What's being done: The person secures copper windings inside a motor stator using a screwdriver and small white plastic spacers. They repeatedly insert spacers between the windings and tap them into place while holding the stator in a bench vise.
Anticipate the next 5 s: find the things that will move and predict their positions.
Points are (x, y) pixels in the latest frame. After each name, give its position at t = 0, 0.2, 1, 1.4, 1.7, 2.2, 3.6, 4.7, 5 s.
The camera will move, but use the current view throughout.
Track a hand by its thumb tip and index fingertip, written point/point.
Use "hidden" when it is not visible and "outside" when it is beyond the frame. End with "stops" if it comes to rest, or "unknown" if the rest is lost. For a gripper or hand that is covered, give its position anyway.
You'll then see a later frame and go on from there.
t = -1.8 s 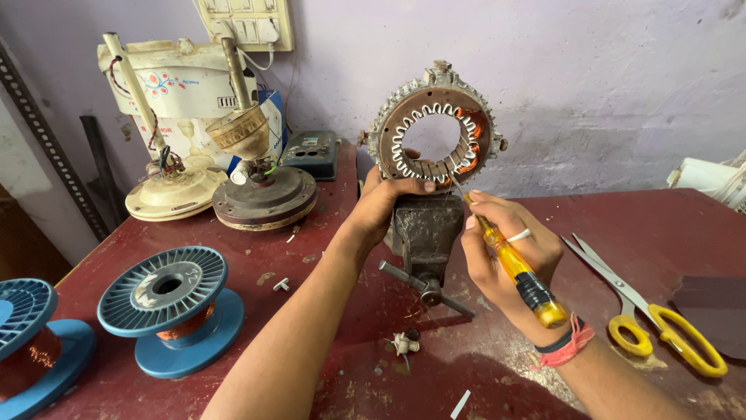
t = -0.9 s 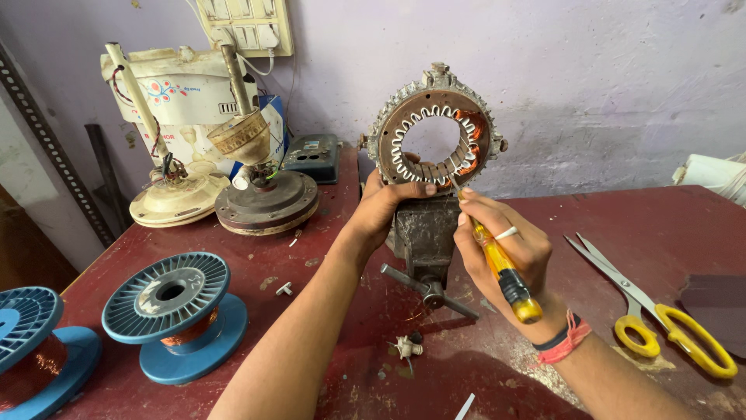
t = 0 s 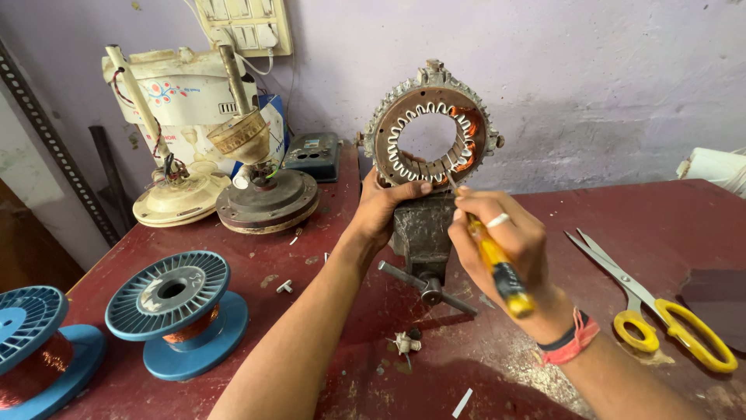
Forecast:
yellow-handled screwdriver: (490, 249) (501, 268) (446, 259) (437, 242) (448, 235) (448, 259) (459, 259) (490, 270) (496, 280)
right hand: (459, 207)/(463, 200) (456, 215)/(462, 211) (423, 221)/(425, 203) (416, 205)/(423, 201) (422, 197)/(430, 198) (423, 212)/(430, 211) (429, 212)/(434, 211) (458, 221)/(459, 222) (463, 225)/(462, 224)

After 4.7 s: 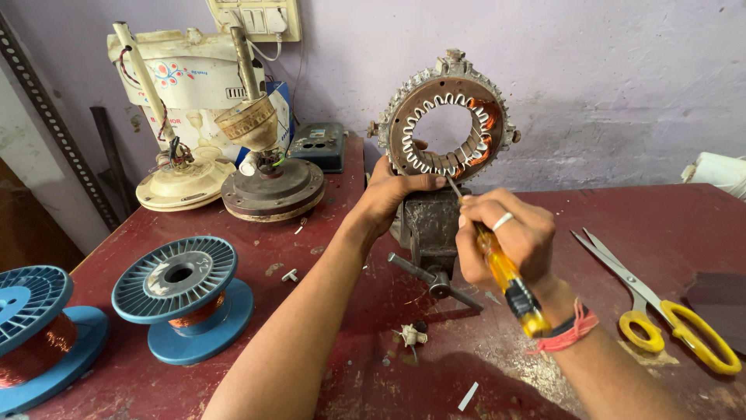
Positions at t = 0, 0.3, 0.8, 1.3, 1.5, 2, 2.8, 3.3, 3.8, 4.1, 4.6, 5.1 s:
yellow-handled screwdriver: (500, 264) (505, 272) (504, 268) (507, 273) (501, 274) (497, 269) (498, 256) (499, 255) (498, 222) (502, 248) (527, 184) (516, 234)
ring-shaped motor stator with copper windings: (445, 125) (442, 126) (442, 125) (444, 124) (446, 126) (444, 126) (442, 127) (442, 123) (444, 123) (438, 124) (459, 93) (462, 101)
left hand: (441, 181)/(426, 146) (443, 181)/(426, 149) (444, 182)/(426, 150) (445, 181)/(428, 149) (445, 180)/(430, 150) (445, 181)/(428, 151) (444, 182)/(436, 160) (443, 181)/(433, 157) (445, 182)/(442, 162) (441, 180)/(435, 155) (457, 162)/(449, 133) (461, 157)/(449, 124)
right hand: (468, 213)/(470, 214) (474, 218)/(473, 217) (472, 213)/(475, 208) (475, 221)/(476, 219) (472, 224)/(474, 223) (472, 215)/(470, 208) (471, 206)/(472, 202) (470, 200)/(471, 200) (465, 179)/(467, 180) (473, 198)/(473, 203) (516, 185)/(526, 190) (510, 250)/(520, 241)

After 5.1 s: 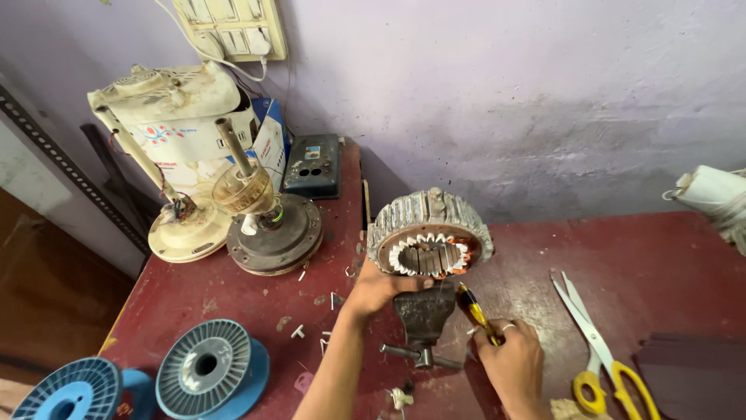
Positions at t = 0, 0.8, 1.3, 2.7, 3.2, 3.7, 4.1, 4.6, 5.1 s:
yellow-handled screwdriver: (485, 325) hidden hidden (512, 340) stops
left hand: (428, 286)/(423, 242) (428, 288)/(429, 250) (431, 290)/(430, 252) (415, 342)/(443, 319) (439, 322)/(440, 308) (429, 290)/(423, 286) (430, 285)/(423, 291) (347, 227)/(380, 243) (378, 195)/(386, 222)
right hand: (482, 333)/(492, 322) (441, 280)/(443, 255) (439, 282)/(438, 259) (427, 370)/(424, 374) (459, 317)/(457, 313) (444, 277)/(449, 266) (450, 299)/(452, 281) (437, 283)/(437, 261) (431, 286)/(429, 252)

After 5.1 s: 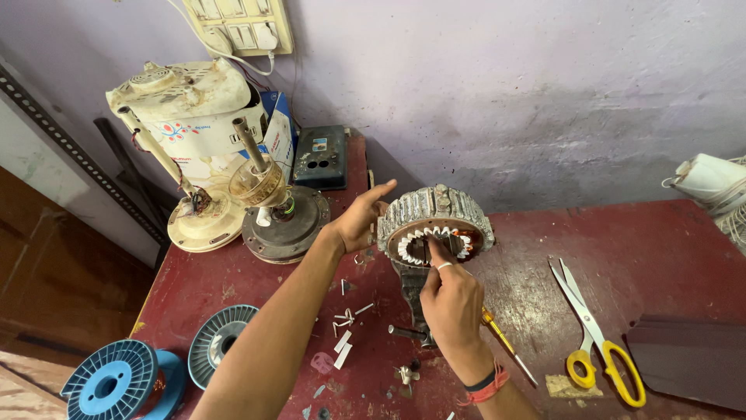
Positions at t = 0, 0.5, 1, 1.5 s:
left hand: (383, 184)/(393, 213) (401, 191)/(414, 205) (403, 196)/(413, 218) (408, 186)/(418, 211)
right hand: (435, 268)/(433, 238) (436, 272)/(438, 254) (436, 284)/(443, 275) (422, 260)/(421, 269)

